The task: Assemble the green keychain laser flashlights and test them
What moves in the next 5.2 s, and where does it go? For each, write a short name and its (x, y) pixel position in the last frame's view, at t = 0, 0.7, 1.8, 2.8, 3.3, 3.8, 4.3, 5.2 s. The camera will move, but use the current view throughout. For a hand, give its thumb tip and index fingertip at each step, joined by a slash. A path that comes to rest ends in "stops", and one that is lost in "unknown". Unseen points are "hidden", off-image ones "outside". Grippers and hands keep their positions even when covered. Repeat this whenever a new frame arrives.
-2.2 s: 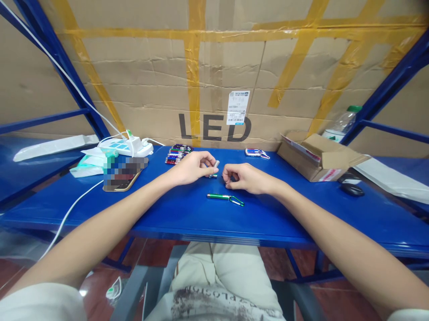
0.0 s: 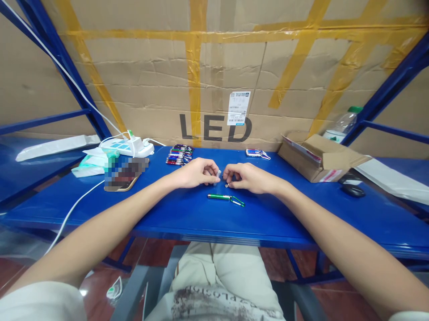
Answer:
left hand: (222, 182)/(217, 176) (222, 183)/(217, 176) (222, 184)/(217, 176) (220, 184)/(217, 178) (225, 185)/(224, 183) (225, 186)/(224, 184) (225, 187)/(225, 184) (222, 183)/(223, 179)
right hand: (230, 186)/(225, 182) (234, 185)/(229, 180) (233, 185)/(228, 177) (229, 185)/(222, 179) (225, 176)/(224, 162) (226, 176)/(224, 161) (224, 176)/(223, 162) (233, 187)/(225, 178)

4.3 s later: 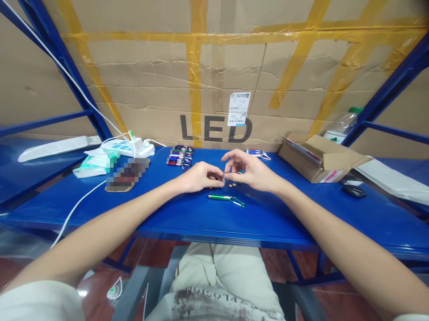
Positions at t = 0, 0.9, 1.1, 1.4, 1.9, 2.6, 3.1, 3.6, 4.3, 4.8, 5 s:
button cell battery: (231, 185) (231, 186) (231, 186) (231, 183) (227, 174) hidden hidden hidden hidden hidden hidden
button cell battery: (234, 185) (234, 185) (234, 185) (234, 185) (234, 185) (234, 185) (233, 185) (229, 173) (228, 173) hidden hidden
left hand: (226, 187)/(225, 184) (223, 184)/(224, 180) (223, 184)/(223, 180) (223, 184)/(223, 181) (222, 185)/(224, 183) (223, 182)/(225, 179) (223, 182)/(226, 179) (222, 183)/(225, 179) (223, 182)/(226, 178) (222, 179)/(226, 175) (222, 179)/(226, 175)
right hand: (225, 177)/(223, 162) (234, 187)/(226, 179) (233, 188)/(225, 180) (233, 184)/(225, 175) (229, 176)/(224, 162) (237, 184)/(230, 177) (236, 185)/(225, 178) (232, 174)/(225, 159) (230, 174)/(224, 160) (242, 183)/(239, 183) (236, 177)/(234, 177)

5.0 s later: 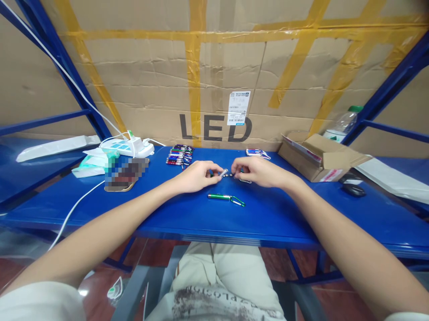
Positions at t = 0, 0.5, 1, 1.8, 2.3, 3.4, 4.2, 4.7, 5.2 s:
silver carabiner clip: (245, 181) (245, 181) (245, 181) (245, 181) (245, 181) (245, 181) (245, 181) (242, 179) (237, 176)
silver flashlight end cap: (237, 170) (231, 167) (228, 170) (228, 173) (227, 172) (227, 172) (227, 166) stops
left hand: (222, 178)/(226, 175) (223, 177)/(227, 175) (224, 174)/(225, 174) (223, 174)/(220, 175) (222, 173)/(218, 173) (223, 173)/(217, 174) (222, 170)/(219, 169) stops
right hand: (236, 176)/(234, 176) (229, 169)/(229, 168) (228, 170)/(230, 171) (227, 174)/(231, 172) (225, 174)/(229, 169) (223, 173)/(231, 175) (237, 163)/(242, 168) (246, 182)/(244, 181) (240, 182)/(242, 183)

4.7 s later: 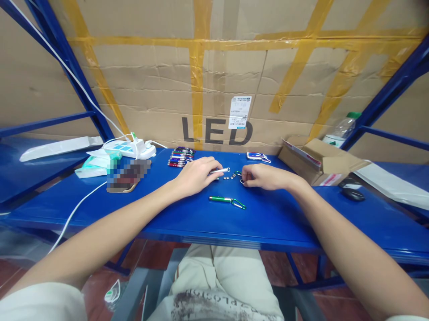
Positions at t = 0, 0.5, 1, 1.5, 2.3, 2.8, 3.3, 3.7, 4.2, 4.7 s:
silver flashlight body: (221, 171) (221, 172) (223, 170) (223, 169) (224, 167) (224, 166) (223, 170) (218, 166) (216, 165) (214, 164)
silver carabiner clip: (243, 182) (238, 179) (233, 168) (231, 170) (231, 168) (230, 165) stops
silver flashlight end cap: (228, 169) (228, 171) (228, 167) (228, 166) (228, 164) (227, 163) (228, 168) (225, 165) (223, 164) (222, 163)
left hand: (222, 173)/(221, 171) (223, 174)/(221, 173) (228, 171)/(226, 172) (231, 171)/(229, 171) (230, 169)/(227, 169) (229, 167)/(228, 166) (229, 173)/(225, 170) (226, 170)/(223, 165) (226, 168)/(217, 165) (222, 166)/(215, 164)
right hand: (246, 184)/(245, 184) (240, 185)/(242, 186) (233, 174)/(236, 173) (229, 176)/(230, 172) (230, 174)/(228, 174) (230, 172)/(226, 171) (231, 166)/(228, 164) stops

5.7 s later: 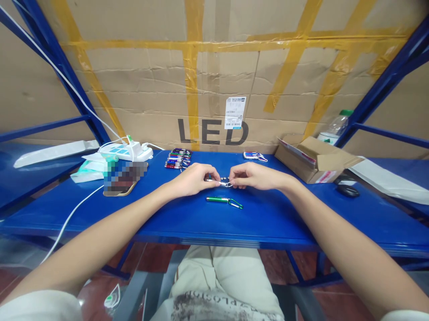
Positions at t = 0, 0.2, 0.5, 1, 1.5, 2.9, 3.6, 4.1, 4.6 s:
silver flashlight body: (217, 183) (217, 186) (220, 191) (217, 194) stops
green flashlight body: (210, 179) hidden hidden hidden hidden (211, 178) (214, 171) stops
silver carabiner clip: (230, 185) (230, 189) (231, 193) (232, 194) stops
silver flashlight end cap: (224, 185) (224, 189) (225, 192) stops
left hand: (220, 184)/(220, 183) (221, 189)/(219, 186) (222, 193)/(219, 191) (221, 192)/(219, 192) (226, 202)/(222, 194) (209, 180)/(209, 178) (217, 176)/(216, 171) (218, 178)/(217, 173) (215, 175)/(214, 171)
right hand: (229, 185)/(235, 187) (232, 192)/(238, 191) (234, 196)/(239, 194) (233, 197)/(237, 196) (227, 185)/(242, 187) (227, 181)/(219, 180) (229, 183)/(228, 185) (230, 184)/(230, 184) (229, 179)/(223, 181)

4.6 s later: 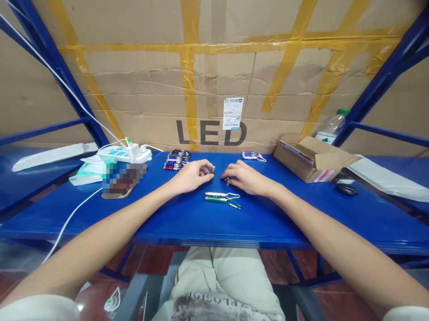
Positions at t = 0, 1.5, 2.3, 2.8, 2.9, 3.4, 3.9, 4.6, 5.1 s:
green flashlight body: (212, 170) (213, 172) (213, 173) (213, 172) (212, 172) (215, 173) (217, 174) stops
button cell battery: hidden (226, 185) (226, 185) (227, 185) (226, 185) (227, 184) (223, 173) stops
left hand: (214, 176)/(213, 172) (215, 178)/(214, 174) (216, 178)/(214, 176) (215, 178)/(213, 175) (215, 178)/(213, 175) (217, 179)/(213, 176) (218, 182)/(216, 178) stops
right hand: (228, 180)/(222, 181) (232, 180)/(228, 182) (234, 181)/(234, 180) (229, 186)/(227, 180) (228, 186)/(226, 181) (229, 185)/(225, 182) (225, 173)/(222, 163) (222, 175)/(219, 165) (222, 176)/(219, 166)

